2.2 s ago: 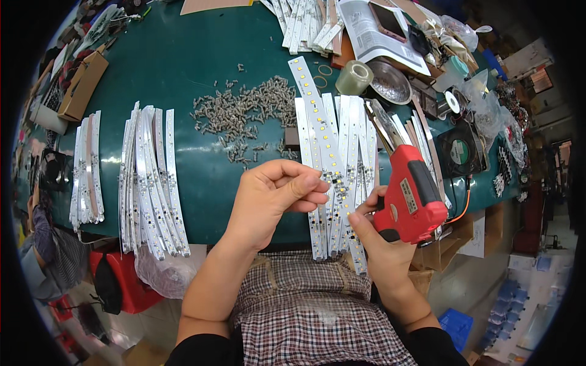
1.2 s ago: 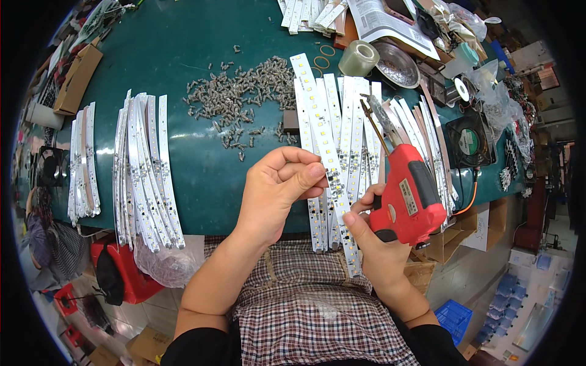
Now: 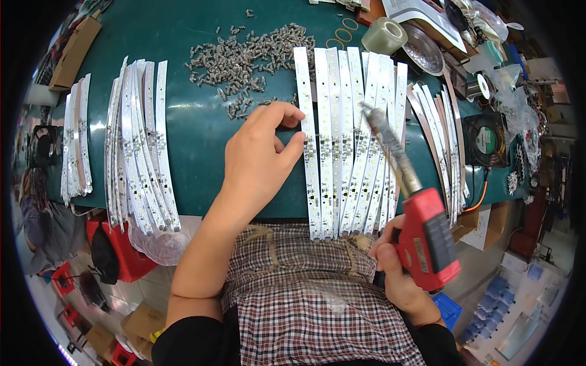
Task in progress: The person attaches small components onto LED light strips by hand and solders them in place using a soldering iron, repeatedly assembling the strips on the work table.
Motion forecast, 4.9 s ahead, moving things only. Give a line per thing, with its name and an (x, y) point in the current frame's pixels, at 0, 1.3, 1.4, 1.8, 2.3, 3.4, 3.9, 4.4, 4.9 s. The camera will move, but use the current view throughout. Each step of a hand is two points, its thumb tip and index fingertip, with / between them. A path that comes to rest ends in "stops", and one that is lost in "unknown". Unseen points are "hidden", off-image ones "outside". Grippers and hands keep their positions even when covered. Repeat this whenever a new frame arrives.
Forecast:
red soldering gun: (421, 212) (379, 205) (380, 205) (385, 208) (408, 209) (454, 145) (443, 136) (454, 131) (452, 133)
white LED strip: (309, 145) (310, 144) (311, 144) (310, 145) (312, 143) (305, 142) (305, 142) (333, 141) (369, 137)
bunch of white LED strips: (362, 146) (362, 146) (362, 146) (362, 146) (362, 146) (362, 146) (362, 146) (371, 144) (396, 144)
right hand: (377, 248)/(385, 230) (349, 243)/(353, 234) (353, 240)/(355, 233) (356, 241)/(361, 236) (366, 243)/(373, 240) (444, 168)/(464, 156) (437, 159)/(458, 149) (443, 156)/(466, 146) (447, 162)/(464, 148)

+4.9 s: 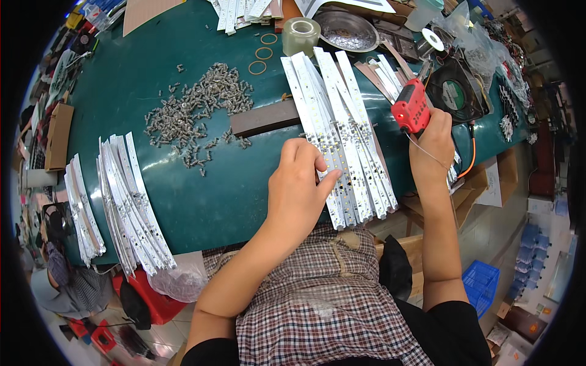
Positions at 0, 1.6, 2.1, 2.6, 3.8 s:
red soldering gun: (412, 102) (517, 207) (447, 177) (417, 158) (422, 141)
white LED strip: hidden (489, 185) (397, 162) (360, 154) (373, 140)
left hand: (333, 175)/(314, 168) (214, 155)/(212, 150) (196, 143)/(194, 134) (190, 144)/(185, 140) (202, 114)/(199, 103)
right hand: (418, 133)/(430, 113) (460, 218)/(494, 194) (378, 233)/(410, 194) (356, 215)/(381, 181) (368, 200)/(390, 162)

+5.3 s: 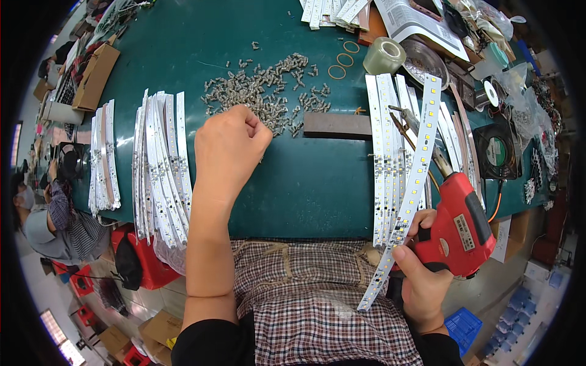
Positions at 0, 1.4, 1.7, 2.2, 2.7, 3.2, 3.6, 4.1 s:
red soldering gun: (458, 209) (427, 187) (423, 187) (422, 187) (422, 193) (409, 199) (455, 243) (409, 240)
white LED strip: (412, 194) (364, 175) (361, 180) (361, 181) (361, 181) (355, 183) (349, 167) (349, 168)
left hand: (258, 127)/(251, 127) (325, 180)/(330, 168) (337, 188)/(334, 180) (342, 188)/(340, 178) (345, 191)/(342, 180) (348, 189)/(347, 175) (340, 165)/(335, 148) (336, 167)/(338, 154)
right hand: (394, 254)/(421, 219) (362, 224)/(385, 200) (361, 222)/(382, 198) (361, 224)/(381, 200) (360, 224)/(382, 202) (357, 225)/(378, 206) (406, 264)/(420, 245) (377, 266)/(382, 258)

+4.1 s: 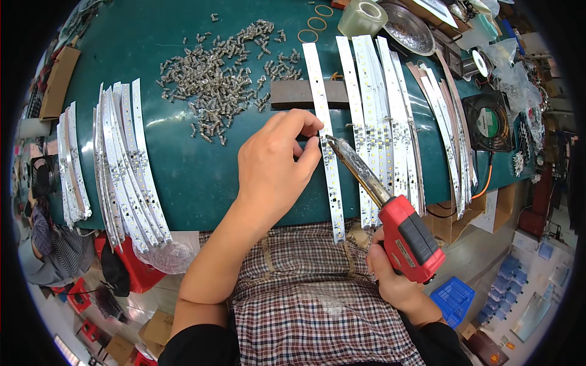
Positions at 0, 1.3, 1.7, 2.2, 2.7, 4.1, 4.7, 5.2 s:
red soldering gun: (401, 220) (486, 162) (463, 127) (544, 235) (513, 184) (449, 162) (432, 167) (456, 224)
white LED strip: (327, 142) (329, 142) (344, 138) stops
white LED strip: hidden hidden hidden (523, 193) (463, 173) (369, 161) (354, 157) (323, 142)
left hand: (312, 143)/(313, 127) (314, 151)/(320, 125) (337, 149)/(336, 123) (253, 54)/(246, 54) (293, 76)/(290, 76) (358, 181)/(346, 158) (346, 178)/(347, 161) (310, 137)/(303, 122)
right hand: (368, 250)/(372, 240) (461, 176)/(487, 164) (456, 150)/(474, 136) (528, 198)/(537, 203) (453, 210)/(480, 178) (375, 194)/(403, 165) (358, 200)/(390, 168) (390, 251)/(410, 221)

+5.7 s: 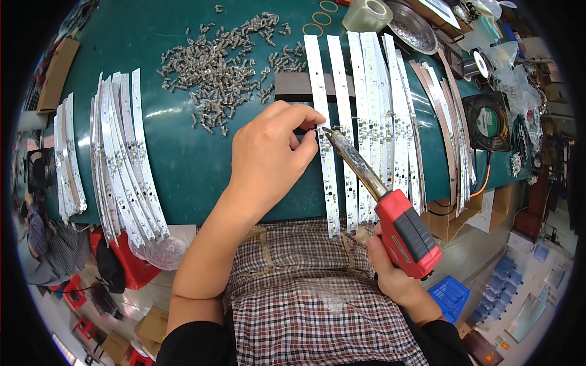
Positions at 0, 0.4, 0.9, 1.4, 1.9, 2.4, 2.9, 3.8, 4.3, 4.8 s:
red soldering gun: (396, 212) (394, 209) (400, 209) (394, 206) (481, 226) (457, 122) (516, 174) (508, 175) (441, 139) (439, 144)
white LED strip: (325, 135) (325, 134) (326, 135) (325, 135) (330, 134) (327, 134) (366, 127) (364, 131) hidden hidden
white LED strip: hidden hidden hidden hidden hidden hidden (496, 123) (447, 148) (363, 133) (360, 137)
left hand: (308, 136)/(316, 120) (309, 135)/(318, 119) (313, 134)/(319, 121) (311, 135)/(317, 122) (313, 134)/(319, 122) (319, 144)/(319, 112) (357, 136)/(358, 108) (262, 46)/(270, 43) (352, 155)/(346, 133) (351, 161)/(346, 137)
right hand: (364, 245)/(371, 231) (362, 242)/(367, 227) (365, 240)/(367, 229) (362, 238)/(363, 231) (442, 235)/(443, 225) (451, 149)/(470, 133) (491, 161)/(502, 159) (446, 193)/(467, 174) (381, 182)/(397, 155) (378, 186)/(392, 160)

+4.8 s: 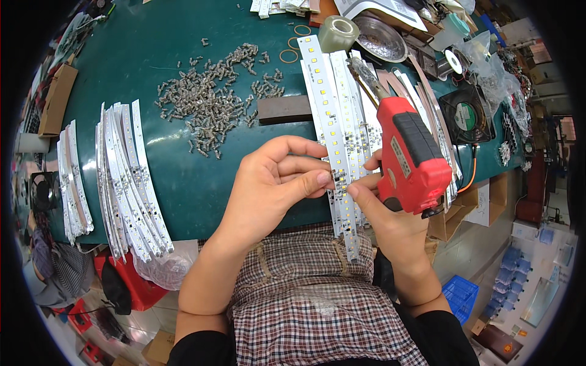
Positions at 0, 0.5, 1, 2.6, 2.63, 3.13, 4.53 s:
red soldering gun: (407, 145) (399, 156) (433, 201) (493, 164) (486, 156) (432, 118) (482, 167)
white LED strip: (333, 148) (333, 157) (301, 149) (298, 148) (301, 148) (338, 141) (337, 144)
left hand: (325, 170)/(321, 150) (325, 172)/(323, 158) (293, 146)/(291, 139) (292, 155)/(294, 133) (293, 157)/(295, 132) (336, 152)/(335, 121) (240, 89)/(237, 89)
right hand: (354, 190)/(365, 165) (350, 194)/(373, 167) (373, 239)/(379, 223) (456, 176)/(470, 167) (456, 165)/(473, 159) (433, 140)/(445, 123) (421, 192)/(446, 167)

